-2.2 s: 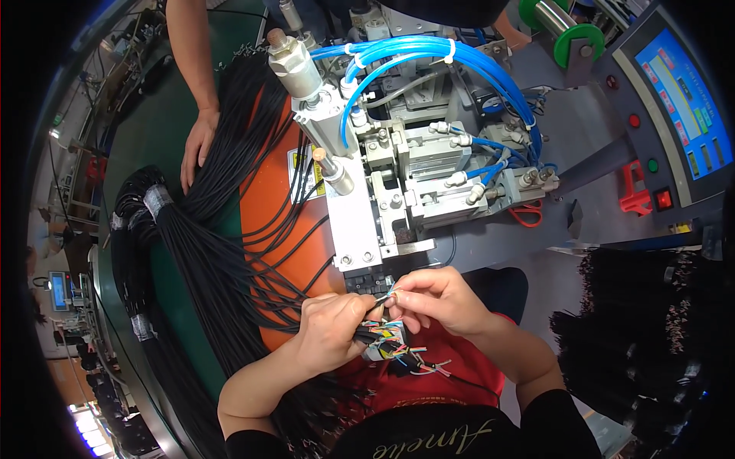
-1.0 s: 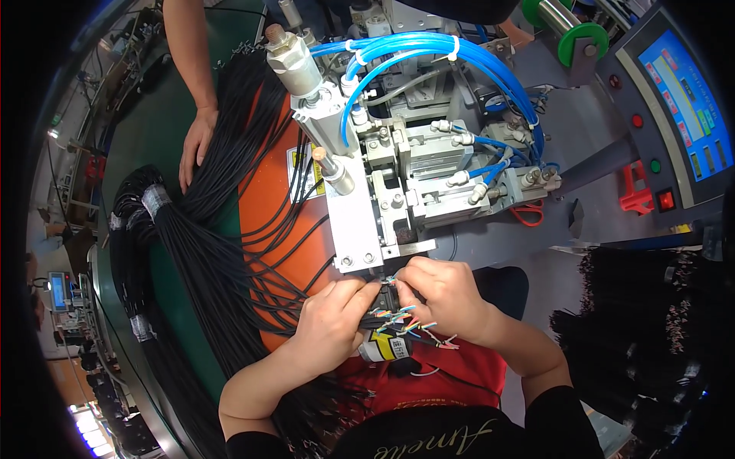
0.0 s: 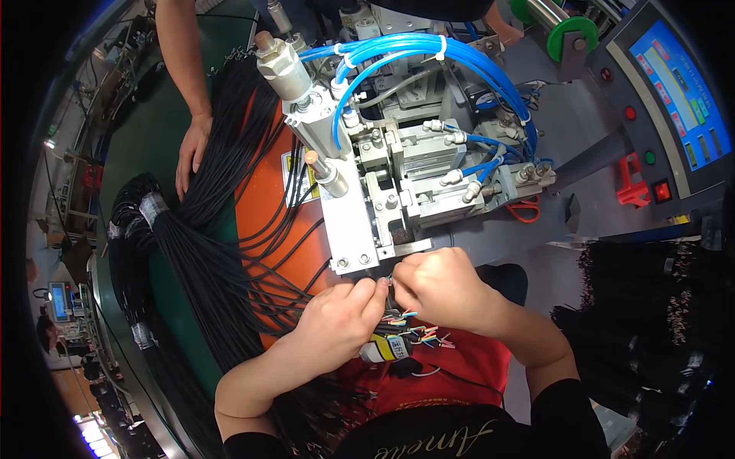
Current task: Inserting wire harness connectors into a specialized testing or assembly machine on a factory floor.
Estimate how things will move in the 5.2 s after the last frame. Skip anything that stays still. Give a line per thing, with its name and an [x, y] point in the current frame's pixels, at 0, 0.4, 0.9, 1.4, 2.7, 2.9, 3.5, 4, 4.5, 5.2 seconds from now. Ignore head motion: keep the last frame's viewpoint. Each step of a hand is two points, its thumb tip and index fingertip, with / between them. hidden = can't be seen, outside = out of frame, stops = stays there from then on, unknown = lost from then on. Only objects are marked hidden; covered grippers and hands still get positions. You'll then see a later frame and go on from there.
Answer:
bunch of black cables with colored wire ends: [388, 329] [383, 330] [351, 323] [342, 325] [366, 343] [366, 338] [369, 342] [368, 338] [368, 335] [378, 328]
black cable with colored wire ends: [385, 282] [384, 283] [360, 285] [356, 285] hidden hidden hidden hidden hidden hidden
black cable with colored wire ends: hidden hidden hidden hidden [373, 300] [375, 299] [376, 303] [375, 299] [377, 300] [381, 285]
left hand: [367, 318]/[382, 281] [363, 318]/[381, 283] [336, 320]/[353, 292] [333, 319]/[337, 296] [362, 329]/[367, 306] [365, 325]/[368, 305] [378, 327]/[370, 311] [372, 322]/[369, 309] [378, 323]/[370, 311] [356, 326]/[378, 288]
right hand: [401, 287]/[408, 284] [401, 283]/[399, 275] [389, 281]/[396, 282] [394, 292]/[398, 286] [391, 299]/[384, 297] [395, 296]/[382, 290] [389, 298]/[380, 297] [395, 298]/[384, 297] [390, 300]/[389, 294] [397, 287]/[401, 284]

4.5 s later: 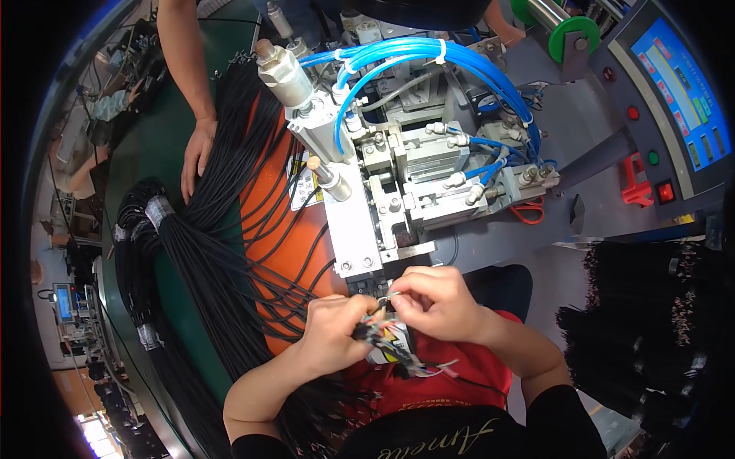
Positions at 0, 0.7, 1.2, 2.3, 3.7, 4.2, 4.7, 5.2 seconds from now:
bunch of black cables with colored wire ends: [372, 335] [382, 328] [382, 332] [388, 323] [372, 338] stops
black cable with colored wire ends: [381, 301] [385, 285] [388, 284] [388, 279] hidden hidden hidden hidden
left hand: [382, 323]/[374, 311] [360, 326]/[382, 288] [370, 328]/[388, 290] [366, 318]/[386, 283] [365, 327]/[375, 298] [368, 320]/[375, 302] [374, 318]/[374, 307] [374, 320]/[369, 307]
right hand: [394, 300]/[393, 295] [401, 288]/[405, 285] [401, 286]/[403, 284] [402, 278]/[402, 274] [393, 304]/[385, 293] [405, 290]/[382, 293] [400, 297]/[383, 294] [395, 298]/[384, 297]

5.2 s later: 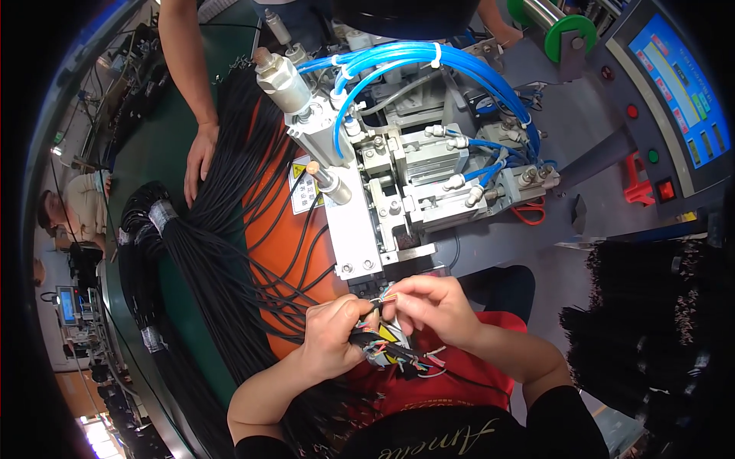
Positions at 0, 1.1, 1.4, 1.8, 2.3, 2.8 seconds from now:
bunch of black cables with colored wire ends: [370, 341] [382, 330] [386, 332] [396, 339] [396, 338] [392, 332]
black cable with colored wire ends: [378, 301] [385, 288] [389, 286] stops
left hand: [376, 322]/[371, 310] [366, 326]/[381, 291] [370, 327]/[386, 289] stops
right hand: [397, 300]/[386, 300] [406, 291]/[408, 286] [405, 290]/[406, 285] [403, 293]/[407, 288] [402, 292]/[406, 287] [402, 285]/[405, 280]

